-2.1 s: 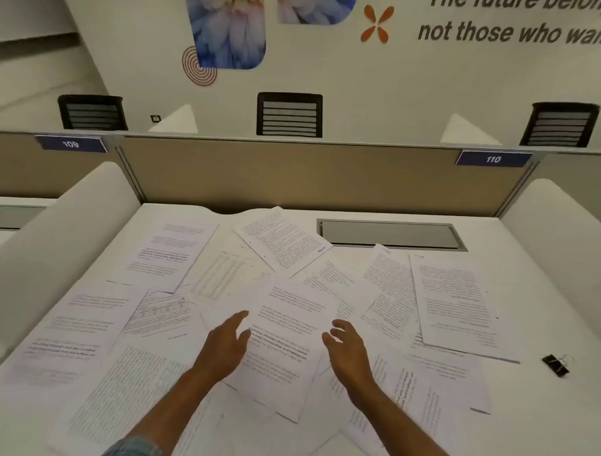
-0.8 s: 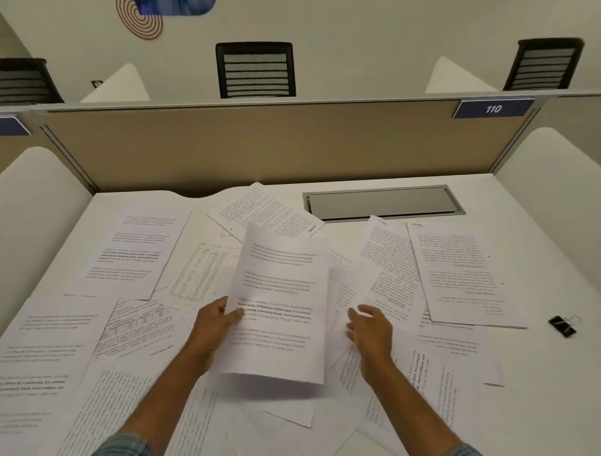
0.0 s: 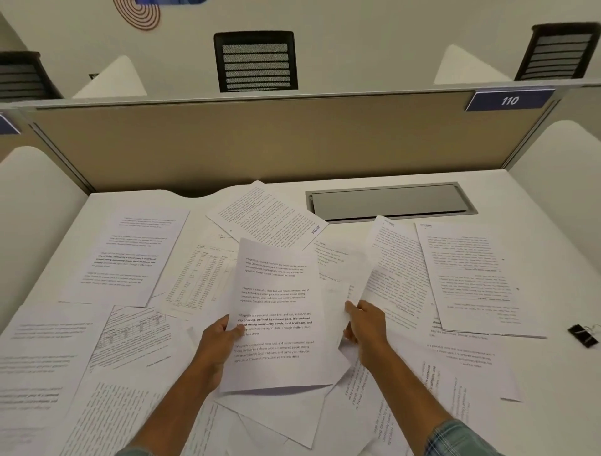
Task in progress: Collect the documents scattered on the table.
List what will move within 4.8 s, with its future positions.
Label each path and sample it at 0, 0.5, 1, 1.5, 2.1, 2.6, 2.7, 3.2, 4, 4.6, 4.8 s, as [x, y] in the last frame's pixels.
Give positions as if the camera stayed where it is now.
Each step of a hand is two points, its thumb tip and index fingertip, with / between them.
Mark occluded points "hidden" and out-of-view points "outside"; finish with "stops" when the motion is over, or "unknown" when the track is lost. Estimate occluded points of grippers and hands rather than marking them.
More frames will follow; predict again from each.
stack of printed papers: [277, 318] [258, 301] [281, 289] [264, 316] [219, 346] [221, 358] [222, 360] [223, 359] [293, 365] [242, 341] [249, 362]
printed sheet with corner logo: [340, 287] [412, 263] [412, 244] [326, 313] hidden hidden hidden hidden hidden hidden hidden
blank white sheet: [286, 412] [286, 412] [286, 412] [286, 412] [286, 412] [286, 412] [286, 412] [304, 346] hidden hidden hidden
left hand: [243, 325]/[245, 316] [231, 319]/[231, 303] [244, 300]/[248, 288] [221, 325]/[231, 320] [185, 362]/[189, 347] [185, 370]/[189, 354] [185, 370]/[189, 353] [185, 371]/[189, 354] [250, 367]/[256, 350] [216, 359]/[213, 336] [216, 379]/[208, 356]
right hand: [348, 306]/[345, 310] [442, 289]/[432, 289] [439, 269]/[427, 271] [332, 308]/[319, 308] [334, 329]/[348, 321] [321, 329]/[344, 325] [314, 333]/[338, 328] [313, 360]/[313, 347] [341, 370]/[333, 357] [423, 377]/[437, 342] [424, 389]/[437, 342]

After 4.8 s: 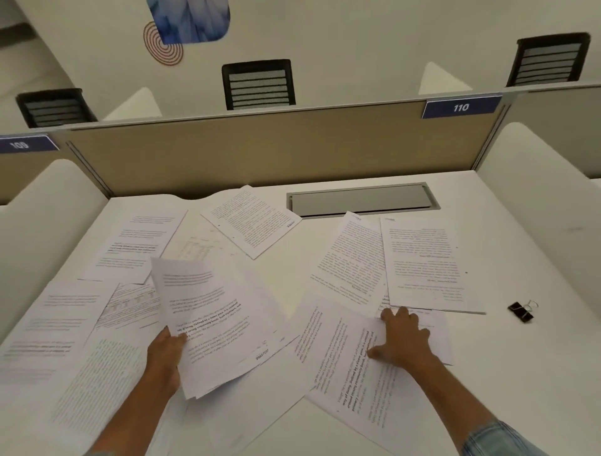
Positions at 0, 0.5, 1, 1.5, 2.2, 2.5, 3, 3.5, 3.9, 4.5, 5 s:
stack of printed papers: [216, 322] [220, 322] [256, 326] [317, 327] [350, 292] [343, 290] [349, 288] [345, 292] [342, 293] [301, 295] [339, 284]
printed sheet with bold paragraph: [355, 367] [364, 364] [353, 323] [322, 324] hidden hidden hidden hidden hidden hidden hidden
printed sheet with section headings: [427, 263] [427, 263] [427, 263] [427, 263] [427, 263] [427, 263] [427, 263] [426, 263] [432, 262] [443, 243] [388, 317]
left hand: [189, 334]/[185, 318] [195, 342]/[193, 324] [225, 339]/[230, 322] [275, 335]/[285, 324] [324, 299]/[320, 290] [319, 297]/[313, 288] [324, 295]/[319, 286] [322, 301]/[316, 292] [317, 303]/[315, 292] [279, 303]/[272, 293] [323, 288]/[323, 286]
right hand: [365, 352]/[383, 315] [391, 338]/[389, 329] [403, 336]/[402, 325] [358, 334]/[367, 324] [431, 292]/[444, 287] [451, 306]/[482, 297] [452, 306]/[477, 301] [462, 306]/[475, 299] [472, 300]/[472, 301] [527, 246]/[519, 238] [425, 231]/[419, 235]

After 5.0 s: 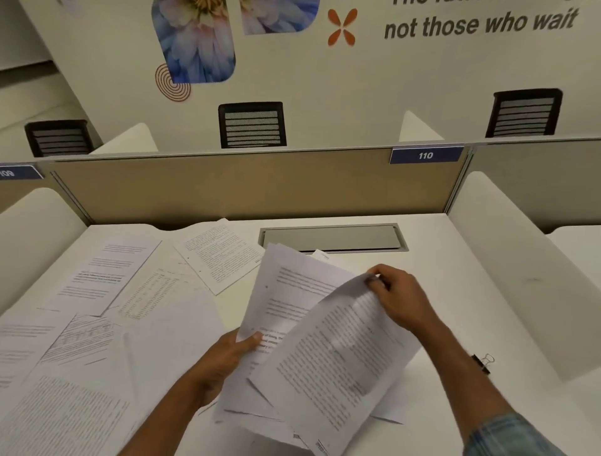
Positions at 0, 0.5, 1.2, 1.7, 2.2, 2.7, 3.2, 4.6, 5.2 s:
stack of printed papers: [282, 329] [308, 352] [296, 323] [257, 321] [278, 324] [277, 329] [278, 327] [239, 312] [236, 343]
printed sheet with section headings: [333, 367] [322, 357] [299, 322] hidden hidden hidden hidden hidden hidden
hole-punched printed sheet: [329, 279] [329, 279] [329, 279] [329, 279] [329, 279] [329, 279] [330, 285] [254, 295] hidden
left hand: [263, 334]/[267, 330] [290, 340]/[293, 335] [264, 329]/[266, 323] [238, 336]/[239, 324] [259, 339]/[259, 331] [256, 343]/[255, 335] [256, 340]/[256, 334] [225, 323]/[230, 318] [212, 352]/[217, 344]
right hand: [370, 277]/[365, 282] [325, 263]/[322, 263] [322, 320]/[320, 315] [351, 317]/[360, 317] [354, 293]/[370, 278] [346, 288]/[365, 269] [352, 273]/[356, 276] [258, 364]/[268, 347] [368, 359]/[393, 354]

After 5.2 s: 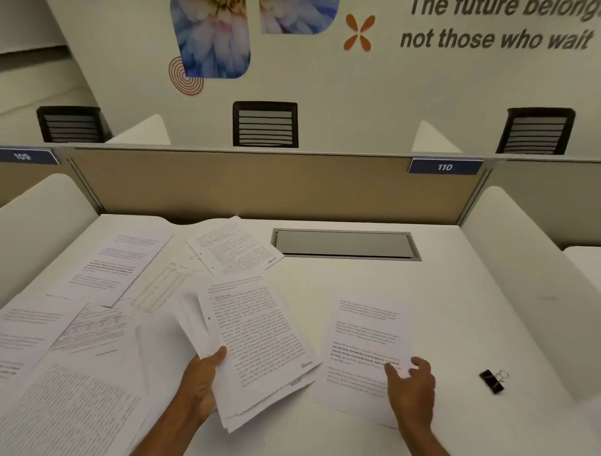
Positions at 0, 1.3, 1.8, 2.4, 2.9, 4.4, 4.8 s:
stack of printed papers: [252, 343] [235, 351] [207, 353] [142, 368] [127, 385] [98, 384] [97, 391]
printed sheet with bold paragraph: [364, 355] [286, 334] [229, 351] hidden hidden hidden hidden
left hand: [229, 351]/[232, 343] [203, 360]/[208, 347] [159, 364]/[174, 353] [113, 376]/[121, 364] [90, 395]/[94, 383] [60, 407]/[67, 385] [62, 409]/[59, 386]
right hand: [384, 368]/[408, 364] [324, 344]/[324, 329] [244, 354]/[260, 342] [243, 354]/[256, 345] [209, 373]/[240, 346] [219, 367]/[240, 352] [212, 382]/[241, 360]

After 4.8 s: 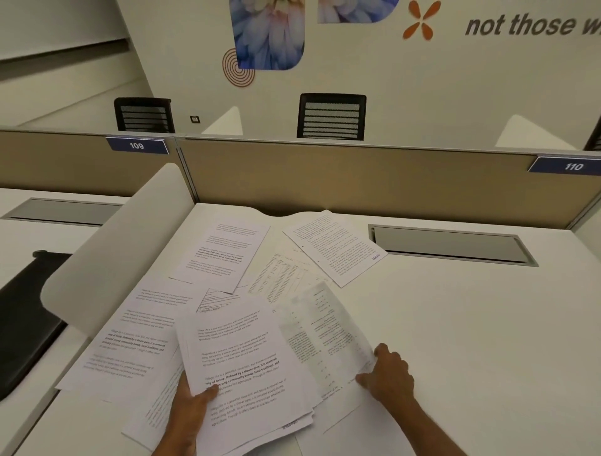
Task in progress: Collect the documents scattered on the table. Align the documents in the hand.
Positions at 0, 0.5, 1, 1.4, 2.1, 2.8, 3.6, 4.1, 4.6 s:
stack of printed papers: [244, 374] [244, 357] [275, 360] [279, 364] [251, 332] [272, 347] [225, 356] [243, 360] [221, 359]
blank white sheet: [352, 433] [352, 433] [352, 433] [352, 433] [352, 433] [372, 341] [236, 361] hidden hidden
greenish printed sheet: [324, 346] [334, 338] [317, 308] [310, 311] hidden hidden hidden hidden hidden
left hand: [221, 388]/[209, 366] [228, 380]/[228, 366] [253, 379]/[253, 361] [267, 395]/[259, 372] [240, 364]/[246, 343] [249, 379]/[255, 357] [194, 383]/[203, 360] [213, 377]/[223, 354] [199, 386]/[205, 363]
right hand: [353, 375]/[375, 357] [372, 360]/[366, 355] [346, 388]/[331, 369] [356, 394]/[333, 376] [359, 408]/[383, 363] [408, 358]/[402, 350] [288, 340]/[282, 347] [268, 372]/[262, 354] [275, 364]/[273, 364]

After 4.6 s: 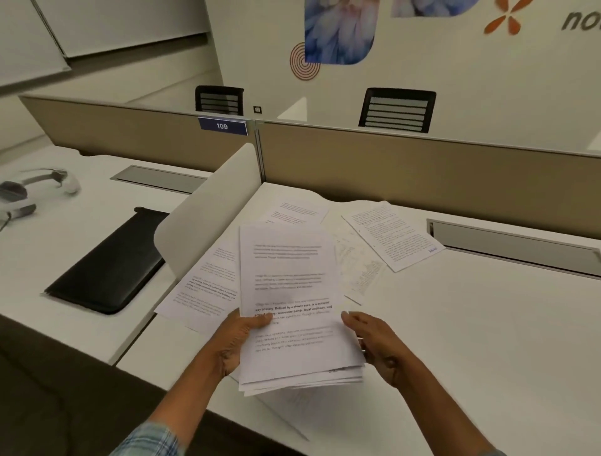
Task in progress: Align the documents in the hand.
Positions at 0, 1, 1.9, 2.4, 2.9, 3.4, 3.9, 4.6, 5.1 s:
stack of printed papers: [293, 306] [248, 325] [250, 325] [253, 326] [248, 325] [242, 318] [241, 314] [286, 304] [327, 306]
densely printed sheet: [300, 409] [307, 377] [306, 380] [308, 371] [309, 373] [308, 367] [323, 339] [390, 305] [344, 304]
left hand: [275, 322]/[279, 307] [233, 335]/[239, 323] [233, 335]/[238, 325] [235, 338]/[241, 329] [233, 335]/[238, 325] [231, 333]/[235, 325] [230, 327]/[235, 316] [270, 307]/[274, 297] [302, 286]/[313, 288]
right hand: [341, 316]/[337, 318] [319, 348]/[333, 359] [318, 340]/[346, 346] [315, 336]/[331, 347] [306, 376]/[309, 377] [279, 385]/[292, 382] [335, 360]/[346, 357] [413, 259]/[402, 251] [391, 260]/[387, 259]

